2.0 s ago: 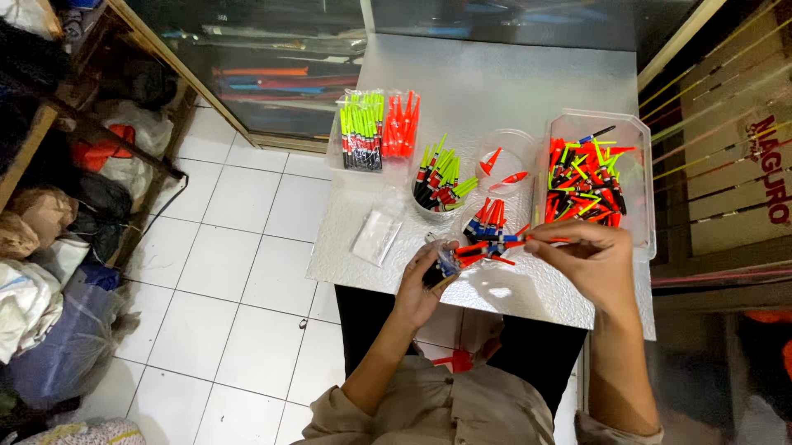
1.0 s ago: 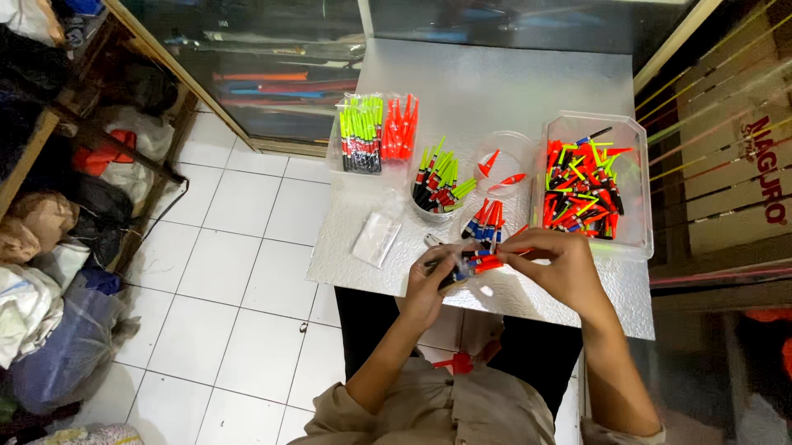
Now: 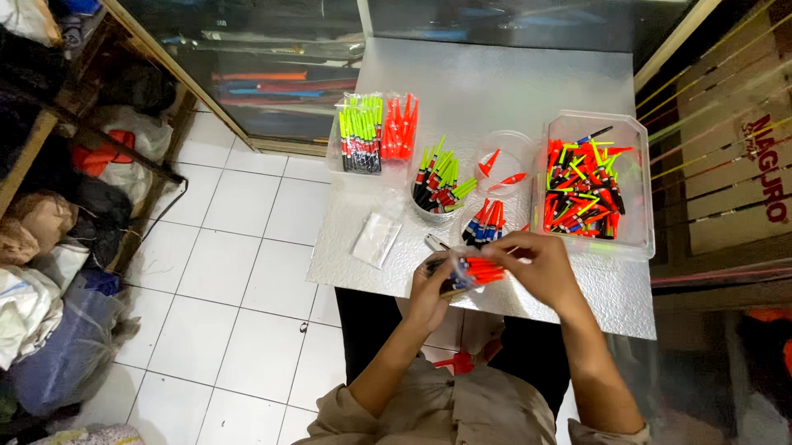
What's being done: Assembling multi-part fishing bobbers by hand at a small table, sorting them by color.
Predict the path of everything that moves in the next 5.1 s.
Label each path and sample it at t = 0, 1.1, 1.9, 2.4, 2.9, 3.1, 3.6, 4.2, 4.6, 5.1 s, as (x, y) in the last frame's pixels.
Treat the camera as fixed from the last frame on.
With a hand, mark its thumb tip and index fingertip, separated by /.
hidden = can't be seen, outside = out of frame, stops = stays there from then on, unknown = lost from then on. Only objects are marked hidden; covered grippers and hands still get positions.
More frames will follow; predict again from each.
small clear bag of orange-tipped bobbers: (465, 272) (443, 259) (455, 257) (459, 260) (452, 260) (448, 257) (435, 258) (430, 258) (439, 255) (446, 254)
orange-tipped bobber with blue band: hidden (493, 222) (496, 231) (473, 240) (455, 250) hidden hidden hidden hidden hidden
orange-tipped bobber with blue band: hidden hidden hidden hidden hidden hidden hidden (489, 224) (497, 224) (524, 220)
left hand: (453, 257)/(454, 256) (427, 252)/(432, 251) (456, 260)/(450, 239) (452, 254)/(450, 244) (446, 253)/(446, 247) (438, 251)/(440, 247) (424, 251)/(427, 247) (418, 250)/(424, 247) (428, 247)/(432, 244) (435, 248)/(433, 242)
right hand: (487, 254)/(485, 247) (500, 218)/(499, 202) (519, 226)/(532, 210) (496, 229)/(506, 215) (477, 238)/(473, 231) (489, 242)/(470, 221) (507, 231)/(505, 205) (491, 212)/(498, 210) (501, 213)/(504, 189) (549, 203)/(564, 189)

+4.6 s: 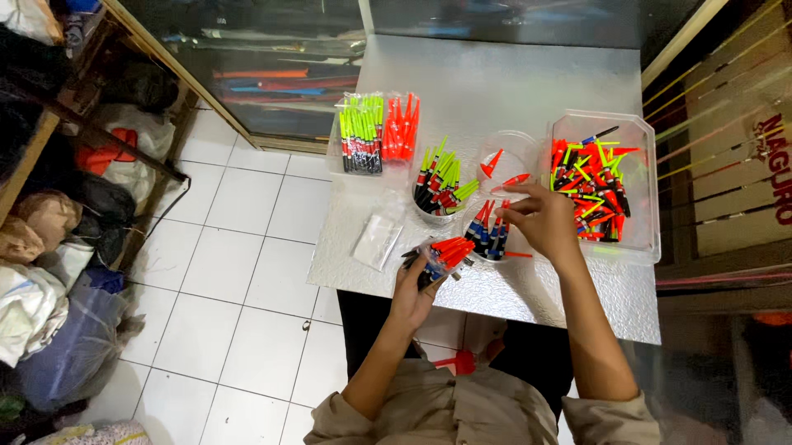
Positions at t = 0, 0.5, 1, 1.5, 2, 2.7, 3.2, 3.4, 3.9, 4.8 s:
orange-tipped bobber with blue band: (497, 227) (525, 225) (486, 236) (482, 237) (478, 231) hidden hidden hidden hidden hidden
orange-tipped bobber with blue band: hidden hidden hidden hidden hidden (501, 246) (507, 234) (494, 235) (533, 248) (524, 258)
left hand: (427, 251)/(431, 248) (434, 252)/(433, 245) (445, 252)/(434, 241) (436, 249)/(434, 244) (424, 250)/(425, 244) (413, 251)/(415, 245) (426, 248)/(427, 241) (438, 249)/(436, 240) (432, 249)/(430, 242) (432, 251)/(431, 246)
right hand: (501, 216)/(505, 192) (550, 208)/(566, 193) (504, 226)/(523, 215) (492, 229)/(507, 217) (463, 239)/(457, 231) (531, 250)/(523, 252) (546, 222)/(558, 210) (532, 224)/(545, 214) (524, 219)/(526, 205) (497, 238)/(494, 236)

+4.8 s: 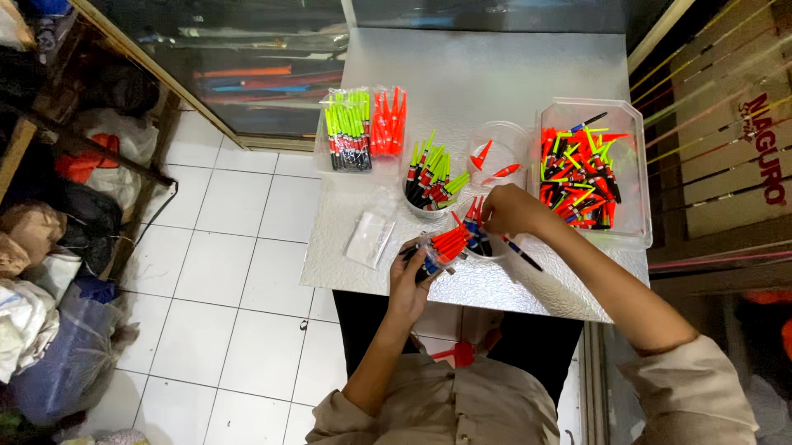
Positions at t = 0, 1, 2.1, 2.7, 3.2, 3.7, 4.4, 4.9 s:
small clear bag of orange-tipped bobbers: (437, 251) (438, 245) (428, 224) stops
orange-tipped bobber with blue band: (516, 248) (494, 221) hidden hidden hidden hidden hidden hidden
left hand: (423, 247)/(423, 241) (424, 238)/(425, 233) (418, 231)/(412, 219) (443, 234)/(413, 193) (582, 214)/(569, 171) (583, 215)/(574, 171) (578, 207)/(565, 192) (605, 184)/(574, 163)
right hand: (488, 229)/(485, 228) (489, 192)/(488, 187) (436, 223)/(440, 202) (570, 239)/(575, 214) (641, 222)/(646, 208) (633, 206)/(638, 192) (636, 206)/(639, 199) (636, 206)/(638, 199)

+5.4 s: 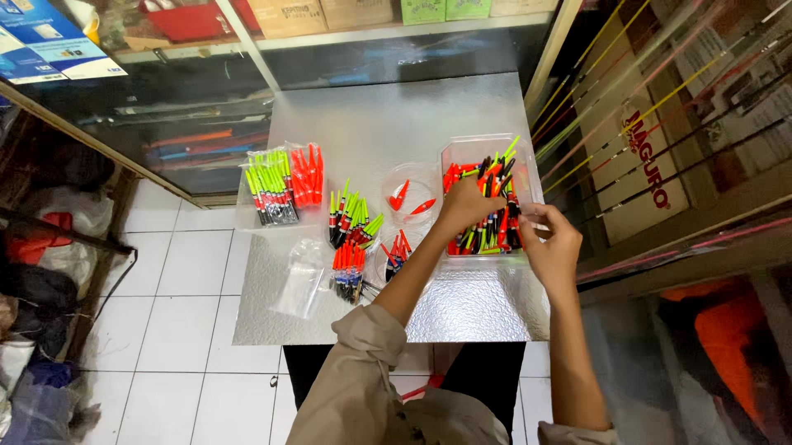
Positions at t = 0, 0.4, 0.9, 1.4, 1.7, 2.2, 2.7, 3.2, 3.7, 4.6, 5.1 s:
handful of mixed-color bobbers: (490, 188) (492, 185) (491, 190) (489, 192) (486, 186) (441, 189) (416, 208) (269, 253) (271, 258) (287, 254) (289, 263)
green-tipped bobber with red band: (506, 161) (506, 161) (499, 169) (490, 166) (530, 152) (472, 204) (438, 223) (339, 229) (318, 235) hidden hidden
green-tipped bobber with red band: hidden hidden hidden hidden hidden hidden hidden hidden hidden (333, 277) (358, 201)
left hand: (508, 201)/(487, 195) (513, 203)/(500, 200) (514, 207)/(499, 208) (513, 206)/(487, 180) (503, 201)/(497, 199) (457, 172)/(448, 175) (423, 178)/(413, 185) (263, 227)/(258, 236) (262, 235)/(259, 247) (278, 231)/(277, 245) (285, 231)/(285, 239)
right hand: (524, 220)/(526, 208) (526, 152)/(524, 126) (508, 160)/(499, 152) (484, 168)/(489, 157) (556, 143)/(565, 138) (488, 201)/(501, 203) (457, 225)/(476, 188) (375, 208)/(383, 189) (356, 215)/(358, 207) (357, 280)/(343, 272) (352, 223)/(369, 190)

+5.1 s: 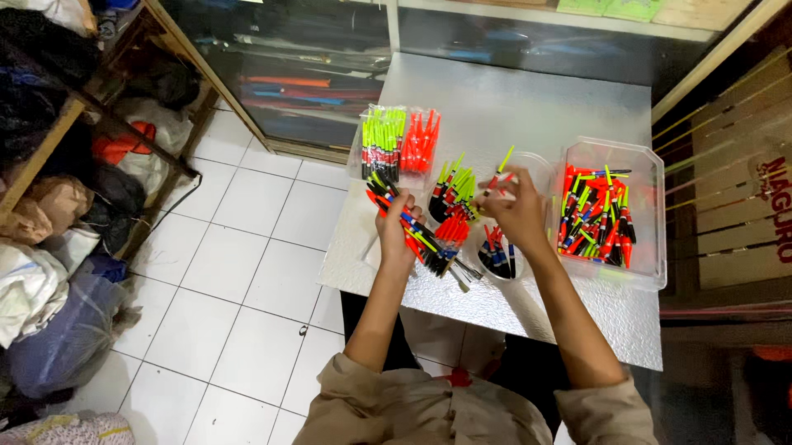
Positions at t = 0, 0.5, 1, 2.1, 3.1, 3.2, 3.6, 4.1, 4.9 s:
handful of mixed-color bobbers: (402, 222) (403, 225) (406, 225) (406, 238) (435, 255) (440, 256) (446, 258) (433, 257) (438, 261)
green-tipped bobber with red band: (494, 179) (459, 190) (452, 194) hidden hidden hidden hidden hidden hidden
orange-tipped bobber with blue band: hidden hidden hidden hidden hidden hidden (455, 240) (473, 251) (524, 237)
left hand: (408, 191)/(402, 199) (413, 197)/(406, 201) (415, 196)/(407, 202) (409, 206)/(405, 220) (439, 221)/(443, 228) (450, 226)/(452, 234) (470, 243)/(458, 245) (449, 226)/(444, 239) (447, 229)/(451, 233)
right hand: (477, 200)/(501, 171) (463, 193)/(471, 171) (477, 188)/(470, 166) (541, 264)/(552, 261) (452, 242)/(459, 230) (452, 222)/(450, 207) (456, 221)/(458, 217) (497, 270)/(497, 257) (519, 251)/(534, 214)

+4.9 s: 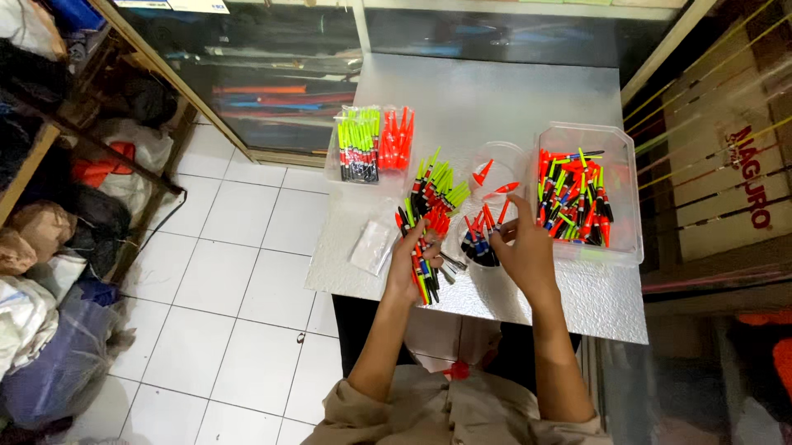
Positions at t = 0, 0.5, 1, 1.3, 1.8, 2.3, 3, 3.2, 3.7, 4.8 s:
handful of mixed-color bobbers: (417, 253) (417, 250) (413, 248) (412, 243) (401, 236) (382, 234) (388, 235) (397, 239) (389, 242) (435, 255)
green-tipped bobber with red band: hidden hidden (433, 252) (432, 245) (422, 226) (437, 177) hidden hidden hidden hidden
green-tipped bobber with red band: hidden hidden hidden hidden hidden hidden (404, 228) (415, 230) (463, 169) hidden
left hand: (423, 221)/(428, 225) (420, 217)/(425, 223) (413, 216)/(418, 222) (410, 214)/(416, 218) (396, 207)/(405, 210) (377, 205)/(380, 209) (391, 208)/(391, 204) (402, 213)/(403, 208) (388, 216)/(392, 211) (452, 226)/(449, 223)
right hand: (495, 237)/(507, 199) (445, 254)/(444, 248) (435, 263)/(432, 248) (431, 253)/(431, 244) (427, 230)/(418, 225) (453, 156)/(449, 153) (409, 233)/(405, 216) (425, 246)/(418, 222) (455, 182)/(465, 155) (443, 215)/(439, 211)

